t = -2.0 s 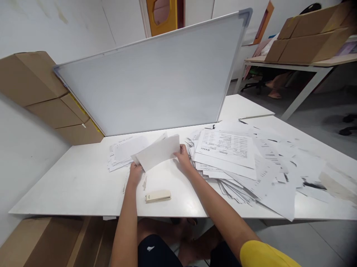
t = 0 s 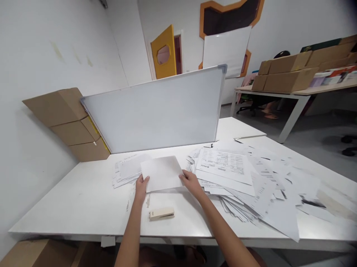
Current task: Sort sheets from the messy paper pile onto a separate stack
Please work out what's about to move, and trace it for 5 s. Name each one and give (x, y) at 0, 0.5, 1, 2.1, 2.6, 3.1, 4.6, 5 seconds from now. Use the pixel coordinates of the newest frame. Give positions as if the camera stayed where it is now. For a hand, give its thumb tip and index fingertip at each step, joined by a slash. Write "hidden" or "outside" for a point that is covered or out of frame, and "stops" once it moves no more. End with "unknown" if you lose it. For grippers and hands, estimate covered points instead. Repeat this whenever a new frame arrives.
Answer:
blank white paper bundle: (162, 174) (202, 222) (207, 221) (219, 170) (221, 172) stops
white paper bundle with faint marks: (132, 167) (132, 167) (132, 167) (132, 167) (132, 167) (137, 166) (223, 212) (230, 217)
cream stapler: (162, 214) (166, 212) (170, 209) (169, 213) (164, 211) stops
left hand: (150, 176)/(148, 173) (167, 190)/(168, 188) (169, 190)/(170, 189) (170, 192)/(169, 190) (138, 176)/(134, 174) (130, 174)/(121, 173) (197, 225)/(194, 214) (197, 217)/(190, 206)
right hand: (181, 175)/(181, 178) (228, 230)/(224, 228) (234, 232)/(234, 233) (241, 177)/(244, 167) (207, 228)/(199, 216) (207, 225)/(198, 214) (248, 217)/(250, 223) (251, 218)/(252, 203)

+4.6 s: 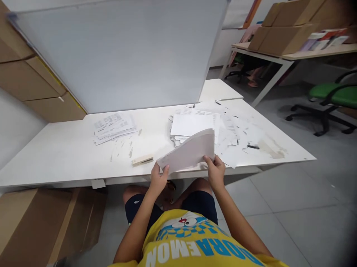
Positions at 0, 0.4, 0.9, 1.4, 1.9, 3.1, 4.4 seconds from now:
white paper bundle with faint marks: (188, 153) (190, 156) (184, 162) (178, 167) (179, 170) (171, 170) (191, 131)
left hand: (167, 166)/(166, 160) (168, 160)/(164, 154) (163, 161)/(157, 151) (156, 170)/(154, 162) (154, 176)/(149, 166) (159, 146)/(155, 138) (117, 129)/(112, 129)
right hand: (205, 157)/(206, 161) (207, 157)/(211, 149) (202, 159)/(200, 156) (195, 161)/(194, 154) (194, 164)/(194, 156) (182, 159)/(183, 152) (213, 145)/(211, 139)

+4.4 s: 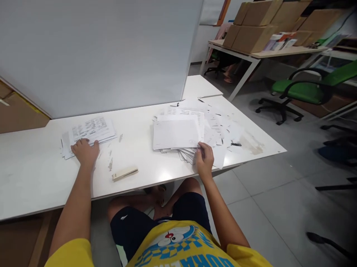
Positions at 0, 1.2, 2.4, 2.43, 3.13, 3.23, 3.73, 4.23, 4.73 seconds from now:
paper bundle with printed tables: (90, 130) (109, 134) (105, 132) (106, 133) (105, 139) (106, 138) (104, 135) (174, 167) (159, 179)
left hand: (92, 138)/(84, 138) (99, 143)/(90, 135) (94, 147)/(88, 140) (94, 146)/(89, 140) (91, 145)/(85, 136) (93, 144)/(87, 136) (95, 141)/(89, 136) (121, 161)/(124, 157) (129, 162)/(134, 158)
right hand: (200, 149)/(198, 143) (127, 145)/(127, 137) (126, 136)/(130, 124) (127, 135)/(129, 125) (126, 140)/(124, 131) (126, 139)/(124, 133) (126, 141)/(122, 141) (189, 177)/(186, 176) (177, 186)/(172, 183)

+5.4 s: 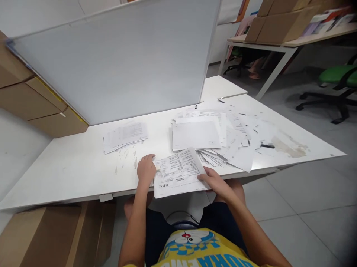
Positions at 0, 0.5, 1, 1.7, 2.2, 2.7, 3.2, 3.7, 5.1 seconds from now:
paper bundle with printed tables: (178, 174) (204, 128) (202, 123) stops
paper bundle with printed text lines: (126, 136) (126, 136) (128, 135) (152, 132) (204, 174) (196, 174) (193, 156) (192, 164) (183, 175)
left hand: (151, 163)/(156, 156) (151, 164)/(157, 157) (131, 146)/(123, 138) (135, 150)/(135, 145) (179, 182)/(186, 175) (184, 194)/(182, 177) (173, 164)/(162, 152) (166, 168)/(160, 158) (156, 167)/(157, 159)
right hand: (199, 176)/(192, 173) (217, 137)/(228, 127) (207, 160)/(213, 149) (205, 163)/(201, 157) (236, 163)/(219, 162) (212, 172)/(210, 169) (217, 157)/(215, 152) (216, 161)/(213, 159) (197, 170)/(192, 169)

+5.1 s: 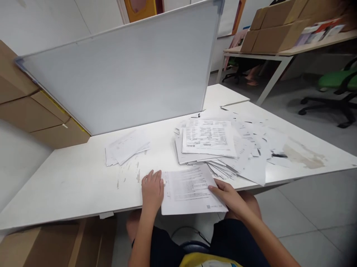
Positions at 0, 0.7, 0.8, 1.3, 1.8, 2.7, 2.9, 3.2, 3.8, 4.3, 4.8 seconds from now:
paper bundle with printed text lines: (192, 191) (214, 163) (219, 153) (216, 159) (218, 147) stops
white paper bundle with small scribbles: (129, 146) (129, 146) (129, 146) (130, 148) (134, 149) (140, 153) (139, 155) (141, 154) (141, 147) (143, 148) (144, 147)
left hand: (162, 181)/(163, 172) (163, 176)/(163, 173) (158, 173)/(158, 169) (129, 162)/(121, 156) (126, 165)/(124, 156) (128, 162)/(128, 159) (124, 162)/(125, 161) (127, 152)/(125, 154) (129, 149)/(125, 143) (124, 149)/(125, 154) (119, 150)/(120, 149)
right hand: (209, 186)/(202, 184) (241, 164)/(235, 159) (244, 154)/(241, 146) (214, 177)/(215, 163) (208, 174)/(201, 165) (153, 152)/(156, 145) (152, 153)/(156, 145) (152, 152)/(155, 144) (156, 142)/(162, 133) (158, 140)/(161, 134) (161, 140)/(162, 138)

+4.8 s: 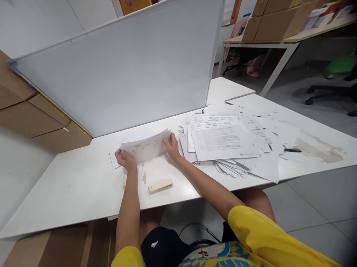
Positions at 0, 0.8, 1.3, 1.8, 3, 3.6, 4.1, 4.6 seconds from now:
white paper bundle with small scribbles: (147, 147) (146, 146) (147, 140) (148, 141) (204, 188) (199, 186) (199, 187) (205, 187)
cream stapler: (160, 186) (160, 186) (160, 186) (160, 186) (166, 180) stops
right hand: (164, 138)/(165, 136) (163, 139)/(164, 134) (167, 137)/(166, 136) (168, 138)/(167, 137) (225, 183)/(222, 185) (220, 185)/(217, 185) (219, 183)/(219, 187) (225, 179)/(221, 180)

